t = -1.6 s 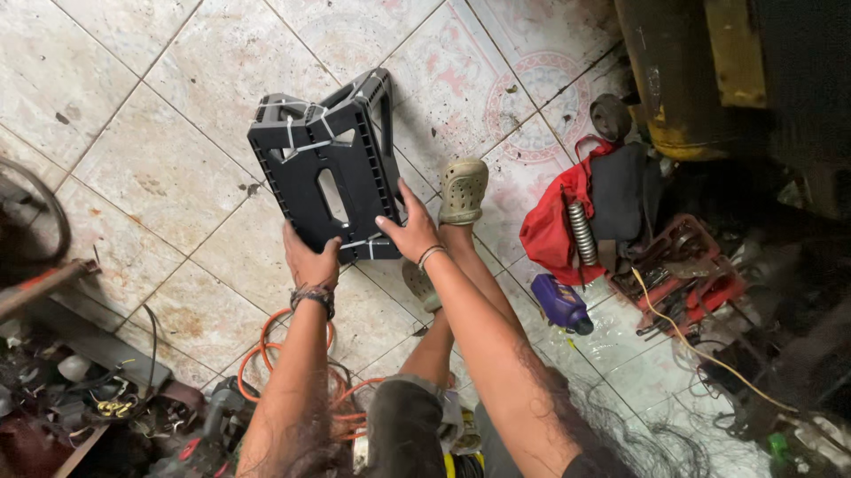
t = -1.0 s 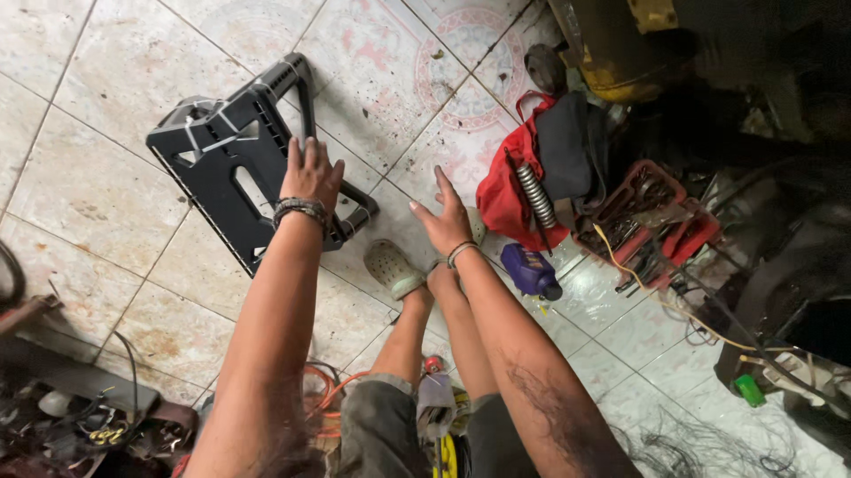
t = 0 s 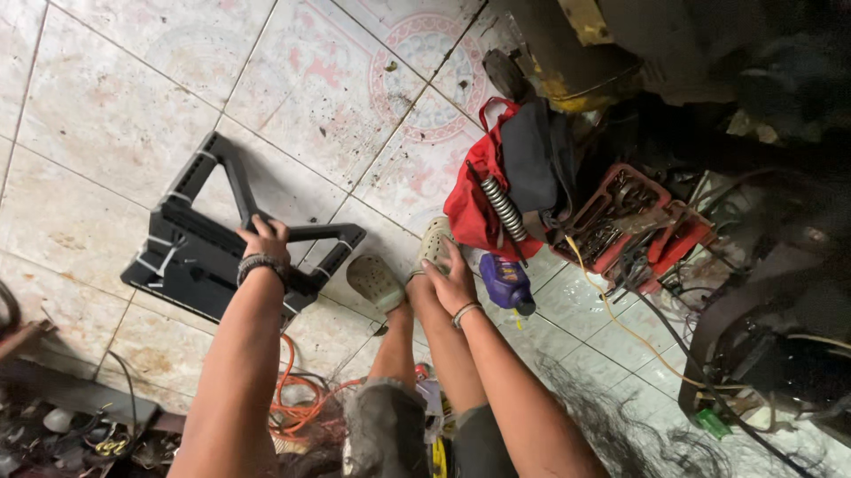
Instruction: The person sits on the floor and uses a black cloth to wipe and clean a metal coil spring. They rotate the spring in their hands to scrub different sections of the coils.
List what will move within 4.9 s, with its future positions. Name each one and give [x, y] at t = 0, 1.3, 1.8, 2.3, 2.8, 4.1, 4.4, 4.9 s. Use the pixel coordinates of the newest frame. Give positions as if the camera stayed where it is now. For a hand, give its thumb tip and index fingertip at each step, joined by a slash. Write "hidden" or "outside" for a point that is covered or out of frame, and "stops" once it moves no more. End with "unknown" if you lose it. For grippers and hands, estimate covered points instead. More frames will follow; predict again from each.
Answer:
black folding step stool: [233, 239] [379, 226] stops
metal coil spring: [503, 208] [502, 221] [508, 219] [520, 209] [553, 178] [535, 174] [579, 186] [641, 200]
small black cloth: [535, 226] hidden hidden hidden hidden [525, 216] [554, 229] [617, 254]
left hand: [283, 245]/[276, 225] [495, 224]/[495, 213] [502, 212]/[503, 204] [518, 171]/[514, 168] [532, 179]/[537, 157] [515, 191]/[528, 172] [551, 205]/[558, 188] [620, 226]/[641, 174]
right hand: [422, 261]/[443, 234] [507, 249]/[508, 249] [560, 256]/[555, 247] [564, 296]/[568, 287] [444, 220]/[461, 215] [508, 215]/[512, 213] [529, 224]/[526, 227] [634, 282]/[640, 267]

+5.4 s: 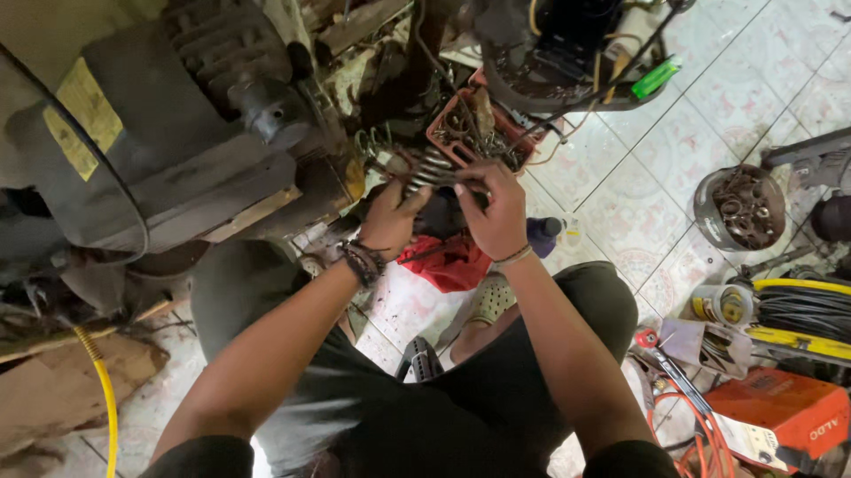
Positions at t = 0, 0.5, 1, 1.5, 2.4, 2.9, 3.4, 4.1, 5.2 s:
metal coil spring: [423, 179] [408, 181] [392, 192] [399, 196] [388, 184] [389, 183] [389, 181] [395, 184] [394, 197]
small black cloth: [468, 187] [451, 187] [433, 195] [433, 190] [431, 190] [437, 188] [437, 189] [438, 193] [431, 191]
left hand: [432, 182]/[424, 178] [422, 185]/[412, 186] [408, 194]/[394, 183] [411, 198]/[395, 194] [400, 189]/[388, 182] [396, 188]/[387, 181] [397, 190]/[392, 183] [404, 196]/[394, 195] [411, 202]/[385, 184]
right hand: [459, 182]/[459, 175] [440, 181]/[441, 175] [421, 193]/[422, 185] [421, 186]/[423, 180] [417, 185]/[417, 181] [428, 188]/[427, 179] stops

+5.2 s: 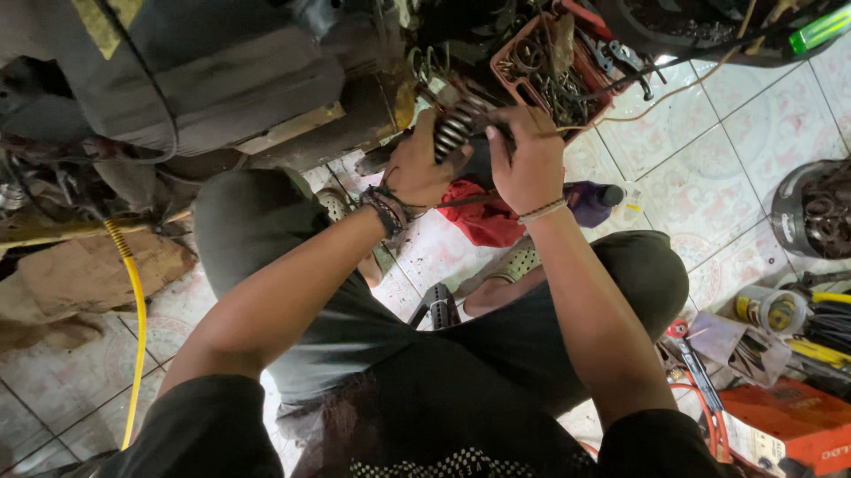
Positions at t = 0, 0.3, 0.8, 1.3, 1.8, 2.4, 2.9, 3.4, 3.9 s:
metal coil spring: [453, 131] [451, 121] [452, 125] [454, 134] [413, 160] [403, 168] [388, 173] [355, 162] [354, 163]
small black cloth: [499, 131] [497, 127] [497, 126] [503, 126] [456, 140] [439, 157] [425, 161] [416, 137] [407, 152]
left hand: [473, 141]/[445, 115] [469, 141]/[443, 117] [472, 141]/[440, 120] [474, 147]/[445, 129] [437, 180]/[399, 155] [422, 186]/[389, 159] [410, 191]/[382, 173] [375, 175]/[349, 163] [374, 176]/[347, 163]
right hand: [495, 124]/[492, 117] [491, 122]/[490, 114] [491, 116]/[488, 112] [502, 114]/[496, 107] [451, 130]/[447, 122] [426, 150]/[425, 141] [406, 158]/[410, 150] [400, 145]/[406, 134] [391, 150]/[389, 142]

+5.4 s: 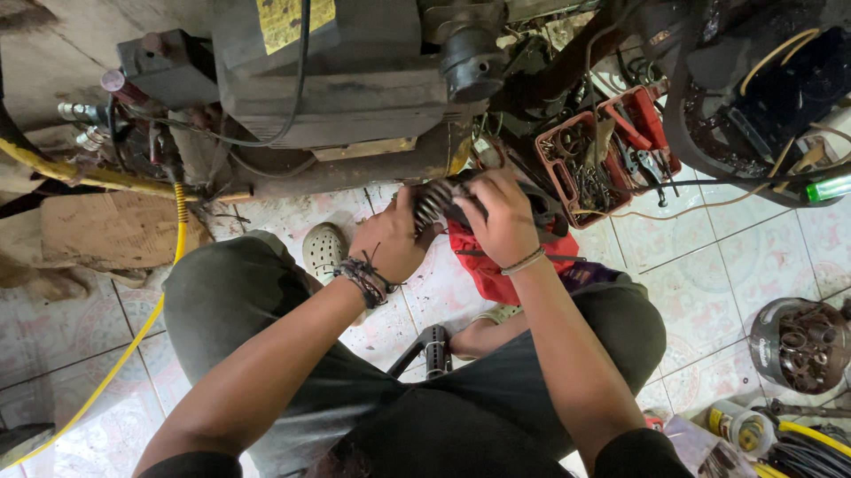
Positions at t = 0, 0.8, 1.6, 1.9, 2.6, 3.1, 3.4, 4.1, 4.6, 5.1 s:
small black cloth: [467, 200] [469, 204] [477, 201] [479, 203] [481, 199] [490, 201] [491, 205] [481, 207] [472, 209] [465, 211]
left hand: [441, 232]/[416, 202] [434, 233]/[414, 194] [442, 226]/[417, 201] [443, 228]/[418, 201] [449, 226]/[421, 193] [456, 226]/[431, 190] [443, 232]/[427, 197] stops
right hand: [457, 196]/[470, 193] [459, 206]/[468, 196] [462, 198]/[471, 188] [463, 201]/[473, 197] [465, 197]/[473, 189] [474, 200]/[477, 192] [479, 204]/[484, 198] [468, 201]/[473, 197] [461, 201]/[468, 198] [458, 206]/[463, 201]

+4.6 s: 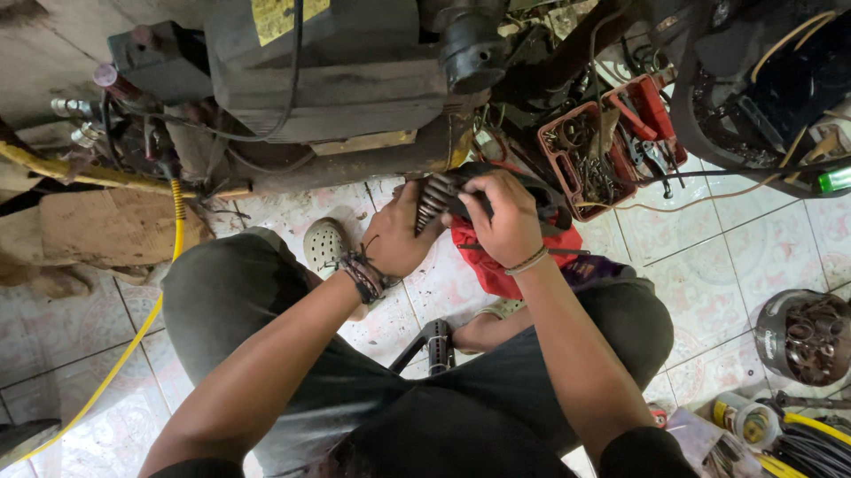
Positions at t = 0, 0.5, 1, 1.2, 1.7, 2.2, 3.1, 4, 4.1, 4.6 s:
small black cloth: [472, 200] [466, 202] [462, 199] [462, 201] [459, 199] [457, 198] [468, 191] [488, 185] [492, 192] [473, 195]
right hand: [461, 193]/[468, 189] [459, 197]/[463, 193] [457, 196]/[461, 190] [455, 198]/[459, 191] [453, 195]/[458, 189] [451, 193]/[457, 192] [464, 194]/[468, 198] [484, 198]/[489, 191] [480, 198]/[488, 191] [472, 197]/[458, 182]

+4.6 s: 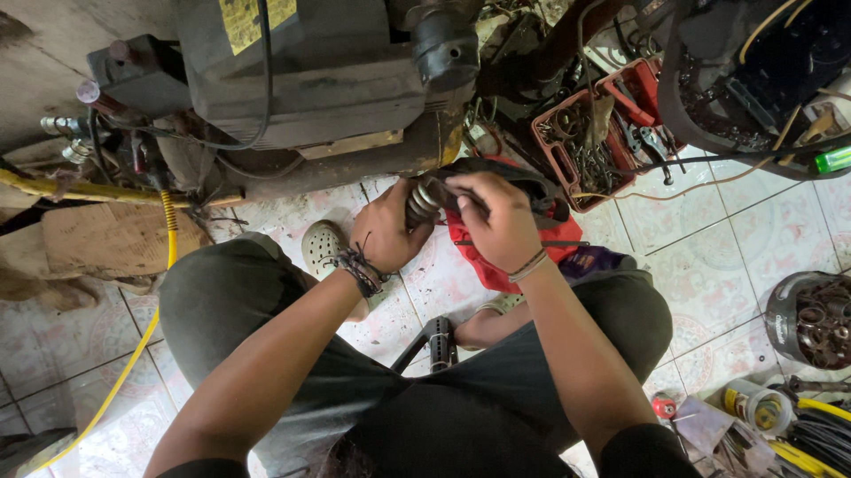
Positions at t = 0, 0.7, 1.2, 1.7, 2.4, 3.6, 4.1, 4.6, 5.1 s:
small black cloth: [459, 194] [445, 197] [464, 191] [444, 188] [454, 187] [445, 189] [447, 195] [441, 193] [440, 193]
right hand: [458, 196]/[443, 182] [449, 202]/[433, 192] [462, 191]/[452, 178] [452, 207]/[437, 198] [464, 188]/[452, 176] [450, 195]/[432, 179] [450, 201]/[434, 189] stops

